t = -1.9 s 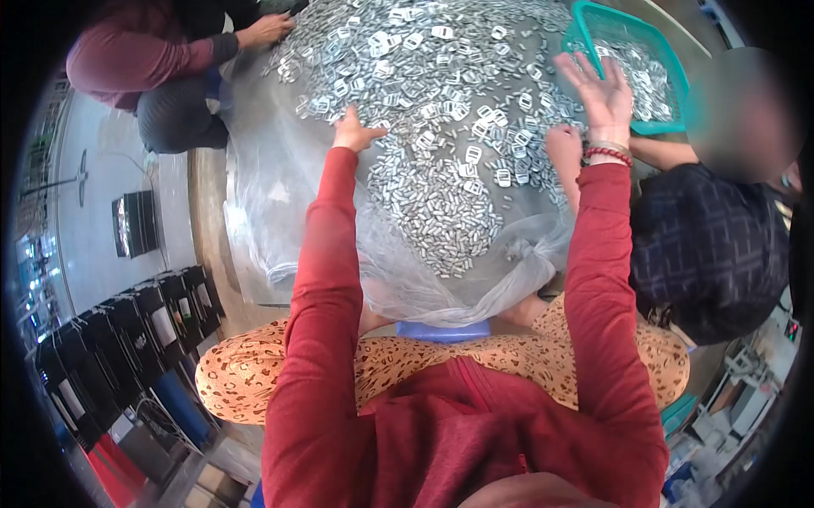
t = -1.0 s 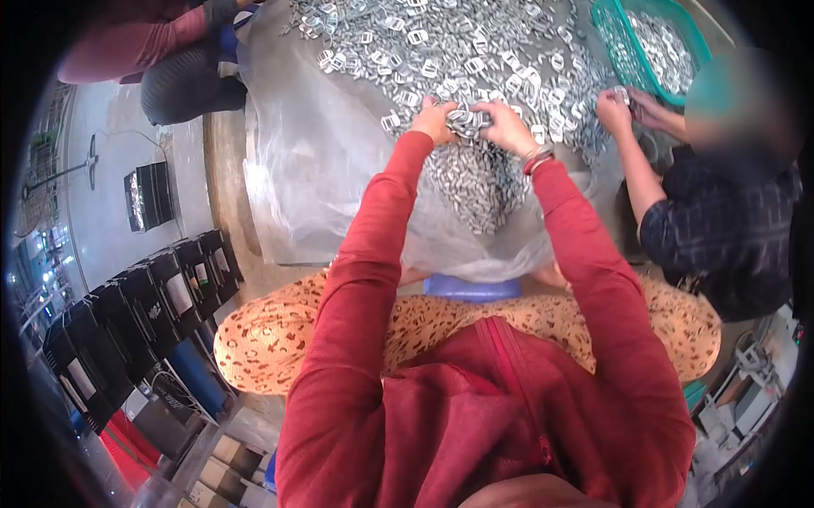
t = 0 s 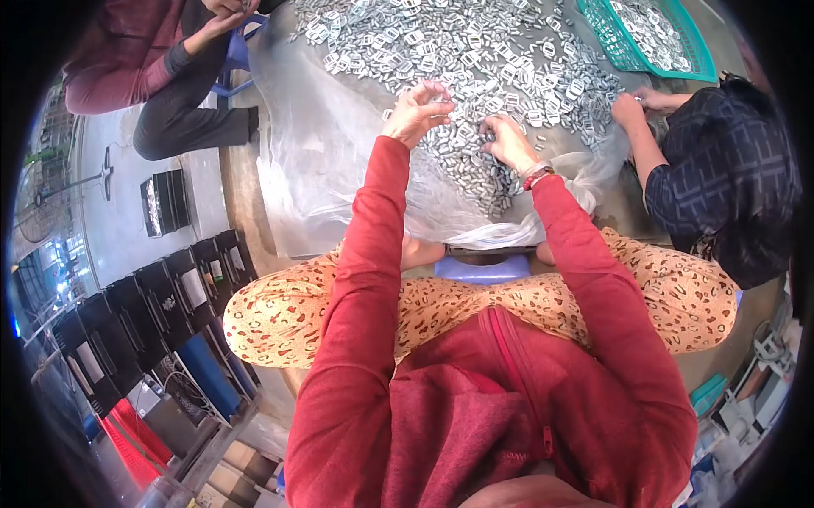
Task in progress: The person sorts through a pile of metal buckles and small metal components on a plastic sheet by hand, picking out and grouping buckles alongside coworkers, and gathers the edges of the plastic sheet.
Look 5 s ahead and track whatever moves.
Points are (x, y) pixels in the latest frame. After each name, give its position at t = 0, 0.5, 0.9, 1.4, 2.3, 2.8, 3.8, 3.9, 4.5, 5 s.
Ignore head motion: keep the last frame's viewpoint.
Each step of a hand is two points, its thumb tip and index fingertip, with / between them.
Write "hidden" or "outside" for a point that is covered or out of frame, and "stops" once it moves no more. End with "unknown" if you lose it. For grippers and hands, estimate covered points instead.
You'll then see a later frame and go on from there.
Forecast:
handful of silver buckles: (490, 131) (517, 114) (489, 133) (520, 108) (509, 131) (514, 104) (503, 132) (502, 128) (516, 97) (543, 112)
handful of silver buckles: (432, 102) (439, 117) (442, 103) (456, 126) (439, 106) (470, 96) (477, 159) (460, 122) (440, 100) (456, 92)
left hand: (446, 103)/(443, 91) (459, 122)/(445, 118) (450, 103)/(454, 102) (471, 132)/(458, 124) (449, 86)/(452, 90) (487, 99)/(477, 99) (484, 165)/(480, 166) (472, 124)/(470, 118) (453, 99)/(452, 97) (478, 102)/(464, 95)
right hand: (488, 142)/(486, 121) (511, 118)/(504, 97) (485, 142)/(477, 125) (544, 98)/(508, 74) (502, 123)/(506, 126) (503, 111)/(509, 110) (496, 138)/(503, 124) (496, 130)/(499, 128) (500, 102)/(502, 100) (535, 106)/(534, 101)

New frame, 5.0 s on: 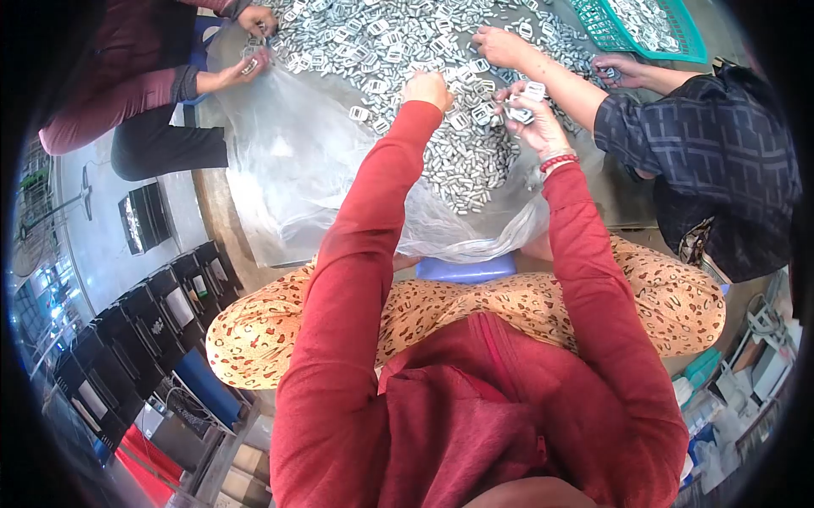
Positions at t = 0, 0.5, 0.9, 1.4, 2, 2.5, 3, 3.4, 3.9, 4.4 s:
handful of silver buckles: (523, 104) (481, 123) (521, 112) (494, 103) hidden hidden hidden hidden hidden hidden
handful of silver buckles: (426, 84) (419, 93) (435, 98) (486, 98) hidden hidden hidden hidden hidden hidden
handful of silver buckles: hidden hidden hidden hidden hidden (483, 115) (468, 109) (434, 110) (462, 109) (441, 129)
handful of silver buckles: hidden hidden hidden hidden hidden hidden (366, 119) (361, 117) (348, 110) (352, 106)
left hand: (451, 93)/(435, 86) (416, 73)/(419, 64) (456, 114)/(442, 98) (495, 133)/(502, 104) (483, 117)/(486, 110) (430, 130)/(423, 117) (372, 102)/(372, 105) (377, 111)/(357, 113) (349, 108)/(341, 98) (366, 99)/(351, 100)
right hand: (514, 97)/(513, 92) (479, 128)/(481, 111) (528, 98)/(513, 87) (509, 79)/(477, 69) outside (469, 133)/(479, 109) (458, 103)/(453, 105) (425, 120)/(426, 111) (462, 115)/(455, 112) (431, 144)/(436, 135)

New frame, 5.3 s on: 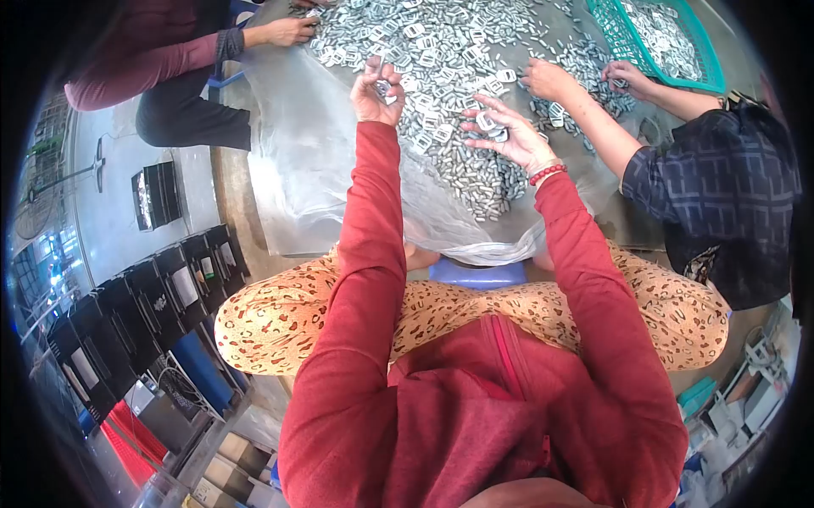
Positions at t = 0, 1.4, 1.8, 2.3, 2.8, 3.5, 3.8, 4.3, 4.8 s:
handful of silver buckles: (491, 126) (485, 99) (548, 118) (531, 125) (498, 84) (513, 118) (498, 132) (532, 125) (504, 129)
handful of silver buckles: (383, 86) (433, 115) (420, 115) (396, 144) (398, 126) (407, 108) (418, 116) (433, 102) (498, 119)
left hand: (370, 73)/(373, 71) (456, 122)/(449, 118) (436, 111)/(435, 111) (402, 149)/(394, 133) (404, 115)/(405, 108) (410, 89)/(412, 94) (434, 118)/(423, 112) (450, 99)/(431, 91) (502, 134)/(498, 103)
right hand: (491, 111)/(476, 101) (469, 105)/(476, 90) (545, 121)/(545, 108) (525, 122)/(521, 112) (485, 90)/(485, 80) (501, 122)/(506, 113) (487, 140)/(494, 132) (536, 119)/(511, 92) (528, 103)/(494, 101)

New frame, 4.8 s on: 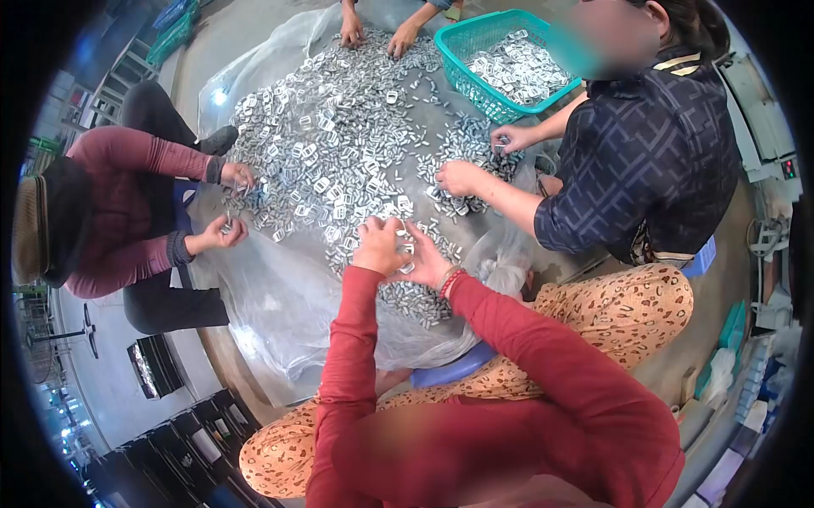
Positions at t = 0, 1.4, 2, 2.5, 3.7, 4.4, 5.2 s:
handful of silver buckles: hidden (404, 255) (409, 238) (417, 235) (419, 259) (404, 227) (419, 216)
left hand: (406, 254)/(394, 230) (372, 264)/(378, 252) (388, 250)/(371, 219) (365, 240)/(358, 246) (356, 244)/(342, 247) (370, 236)/(363, 228) (372, 223)/(364, 221)
right hand: (415, 219)/(391, 229) (406, 263)/(387, 253) (412, 244)/(397, 234) (411, 217)/(405, 224) (416, 276)/(409, 261) (392, 222)/(390, 224) (421, 204)/(403, 202)

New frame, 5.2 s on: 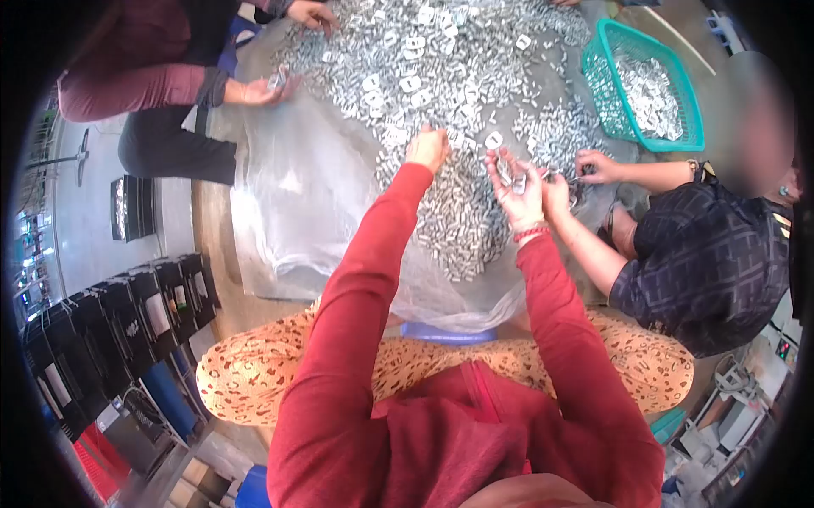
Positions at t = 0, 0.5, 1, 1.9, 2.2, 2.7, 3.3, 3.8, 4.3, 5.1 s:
handful of silver buckles: hidden hidden hidden (475, 178) (481, 191) (438, 194) (498, 153) (495, 175) (480, 157) (498, 159)
handful of silver buckles: hidden hidden hidden (408, 177) (398, 178) (404, 189) (449, 149) (397, 146) (403, 146) (401, 165)
left hand: (449, 150)/(441, 144) (522, 139)/(519, 116) (451, 151)/(463, 130) (420, 166)/(422, 166) (405, 163)/(408, 168) (418, 188)/(400, 184) (461, 155)/(445, 150) (417, 152)/(402, 145) (403, 116)/(413, 130) (411, 145)/(416, 155)
right hand: (520, 163)/(502, 151) (518, 146)/(498, 140) (581, 79)/(571, 68) (476, 184)/(471, 162) (476, 188)/(466, 163) (435, 202)/(431, 190) (487, 151)/(495, 145) (483, 181)/(491, 179) (469, 161)/(474, 149) (490, 156)/(493, 155)

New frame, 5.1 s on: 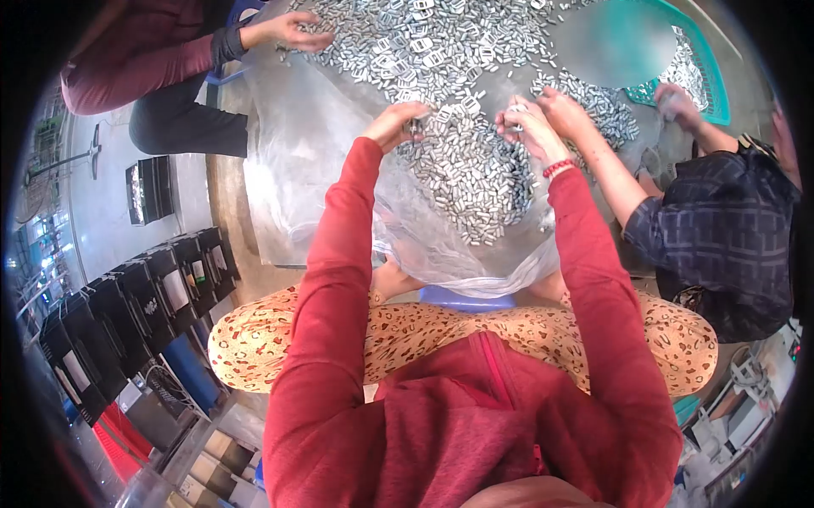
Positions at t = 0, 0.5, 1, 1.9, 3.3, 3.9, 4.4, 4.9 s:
handful of silver buckles: (515, 117) (496, 123) (527, 139) (474, 118) (521, 127) hidden hidden hidden
handful of silver buckles: (413, 124) (423, 106) (427, 102) (375, 93) (515, 122) hidden hidden hidden
scoop of mixed metal parts: hidden hidden hidden hidden hidden (443, 60) (431, 60) (466, 137)
left hand: (423, 104)/(428, 114) (427, 75)/(442, 80) (452, 101)/(437, 105) (385, 72)/(386, 75) (537, 121)/(541, 108) (411, 95)/(379, 54) (403, 70)/(413, 33) (452, 155)/(465, 116)
right hand: (506, 114)/(510, 113) (487, 129)/(485, 117) (519, 124)/(506, 118) (470, 127)/(472, 122) (536, 111)/(513, 100) (551, 13)/(555, 8) (451, 99)/(442, 50) (483, 155)/(471, 123)

